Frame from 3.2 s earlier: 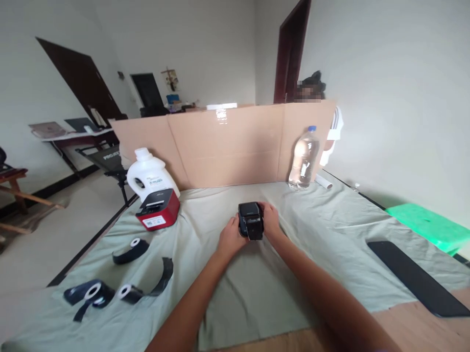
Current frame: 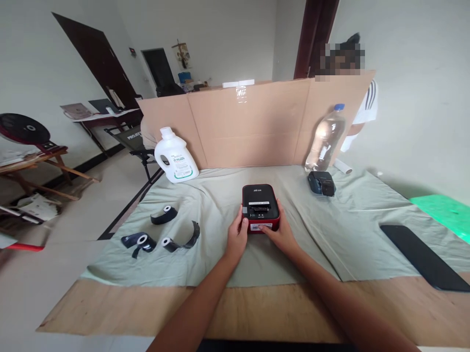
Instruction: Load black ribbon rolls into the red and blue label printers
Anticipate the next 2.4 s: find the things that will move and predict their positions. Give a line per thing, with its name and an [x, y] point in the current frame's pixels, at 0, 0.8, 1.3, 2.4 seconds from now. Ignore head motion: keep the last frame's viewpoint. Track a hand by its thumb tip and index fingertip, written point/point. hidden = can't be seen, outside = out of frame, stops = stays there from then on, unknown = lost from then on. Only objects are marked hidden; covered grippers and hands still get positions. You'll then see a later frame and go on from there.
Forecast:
right hand: [260, 225]/[276, 199] [257, 246]/[259, 227] [181, 350]/[187, 304] [173, 351]/[187, 305]

